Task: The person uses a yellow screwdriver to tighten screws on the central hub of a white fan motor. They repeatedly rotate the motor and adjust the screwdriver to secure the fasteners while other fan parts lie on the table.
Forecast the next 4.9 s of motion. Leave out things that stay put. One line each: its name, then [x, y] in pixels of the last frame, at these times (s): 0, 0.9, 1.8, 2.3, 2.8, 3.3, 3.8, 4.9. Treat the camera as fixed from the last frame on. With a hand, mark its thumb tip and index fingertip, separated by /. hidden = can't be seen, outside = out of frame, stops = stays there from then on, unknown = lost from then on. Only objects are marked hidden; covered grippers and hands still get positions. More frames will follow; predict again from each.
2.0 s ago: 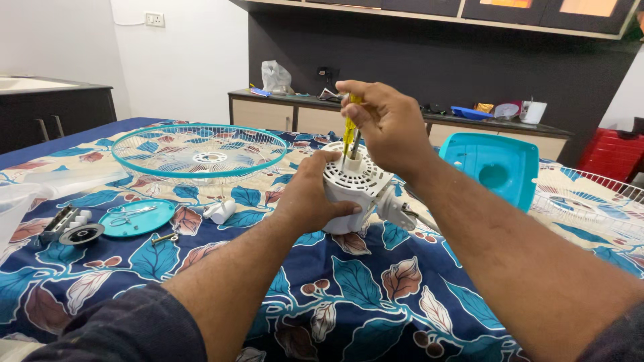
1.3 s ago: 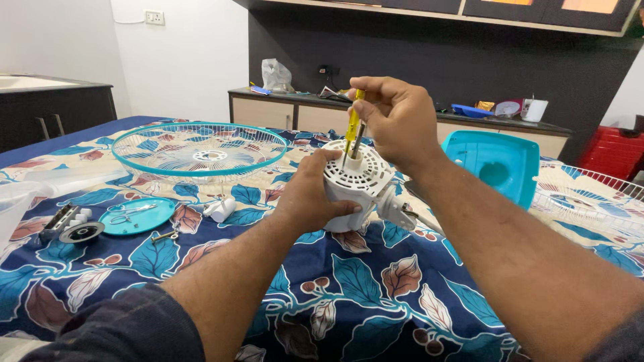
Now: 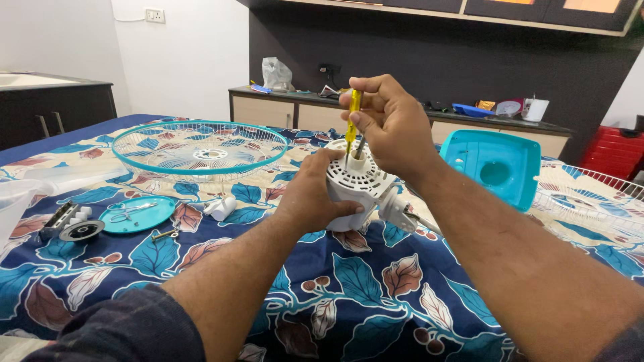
white fan motor: [357, 188] [351, 185] [340, 201] stops
yellow screwdriver: [352, 124] [409, 208] [397, 225] [398, 222] [398, 222] [409, 222] stops
left hand: [359, 213]/[338, 154] [355, 217]/[331, 157] [339, 233]/[301, 189] [341, 237]/[311, 198] [340, 237]/[302, 201] [330, 225]/[309, 187] [328, 219]/[302, 206] [270, 220]/[266, 213]
right hand: [349, 112]/[355, 89] [385, 225]/[397, 194] [369, 248]/[383, 217] [374, 236]/[383, 207] [388, 230]/[388, 211] [395, 225]/[393, 217] stops

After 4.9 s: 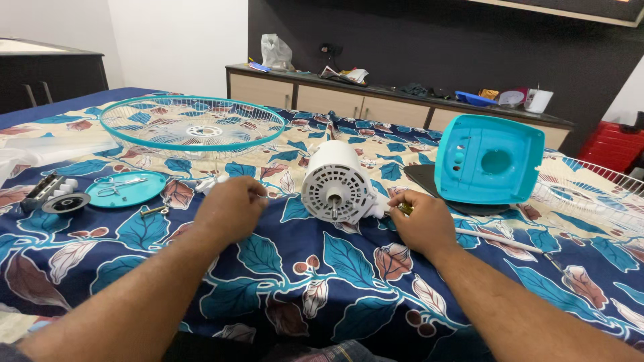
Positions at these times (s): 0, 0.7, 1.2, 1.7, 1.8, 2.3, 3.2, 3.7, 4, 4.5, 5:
white fan motor: [336, 182] [336, 182] [336, 182] [336, 184] [337, 182] [346, 174] [352, 174] [353, 174] [354, 175] [354, 175] [361, 163]
yellow screwdriver: [404, 208] [403, 209] [403, 209] [364, 217] [354, 218] [374, 188] [378, 189] [377, 191] [376, 192] [374, 195] [390, 161]
small metal screw: [265, 197] [281, 196] [293, 195] [313, 190] [315, 189] [317, 194] [346, 169] hidden hidden hidden hidden
left hand: [265, 203]/[261, 196] [268, 196]/[263, 198] [289, 178]/[288, 181] [310, 195]/[310, 193] [311, 195]/[311, 193] [309, 191]/[308, 191] [345, 174]/[339, 171] [346, 170]/[340, 174] [347, 171]/[340, 173] [345, 172]/[327, 157] [350, 156]/[345, 141]
right hand: [391, 210]/[393, 204] [390, 213]/[392, 207] [390, 209]/[393, 203] [341, 224]/[345, 196] [329, 225]/[331, 200] [352, 181]/[363, 177] [355, 179]/[374, 180] [356, 181]/[374, 180] [355, 181]/[372, 181] [353, 185]/[370, 183] [368, 155]/[383, 157]

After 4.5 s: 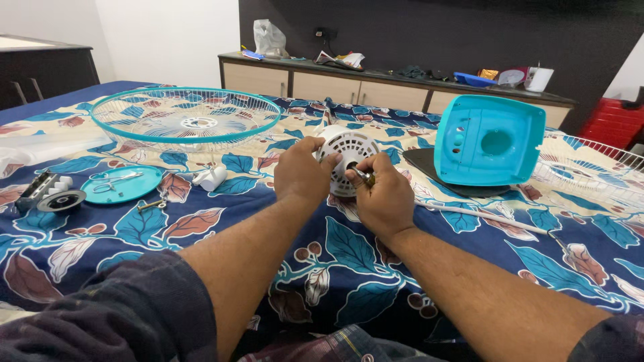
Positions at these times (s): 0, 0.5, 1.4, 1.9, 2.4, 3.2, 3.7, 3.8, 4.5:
white fan motor: [348, 161] [355, 148] [365, 146] stops
yellow screwdriver: [369, 180] [384, 145] [401, 132] [425, 143] [403, 107] [385, 95] [374, 94] stops
left hand: [339, 158]/[320, 143] [343, 142]/[338, 126] [379, 200]/[343, 104] [363, 195]/[339, 102] stops
right hand: [348, 171]/[364, 169] [361, 140]/[377, 142] [374, 127]/[384, 130] [430, 122]/[431, 112] [408, 90]/[424, 89] [381, 78]/[391, 61] [371, 77]/[383, 61] [374, 73]/[383, 56] [377, 74]/[382, 60]

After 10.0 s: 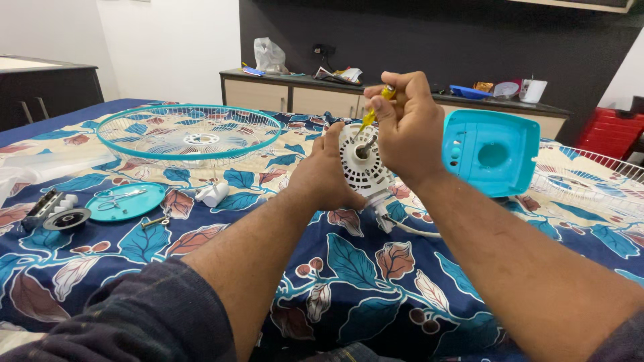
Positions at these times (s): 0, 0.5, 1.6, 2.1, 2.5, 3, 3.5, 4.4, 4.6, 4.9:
right hand: [371, 95]/[387, 82] [366, 98]/[365, 75] [360, 99]/[377, 83] [374, 94]/[377, 77] [369, 94]/[377, 81] [362, 99]/[368, 73] [356, 100]/[364, 77] [349, 106]/[371, 85] [354, 105]/[367, 82] [349, 108]/[370, 87]

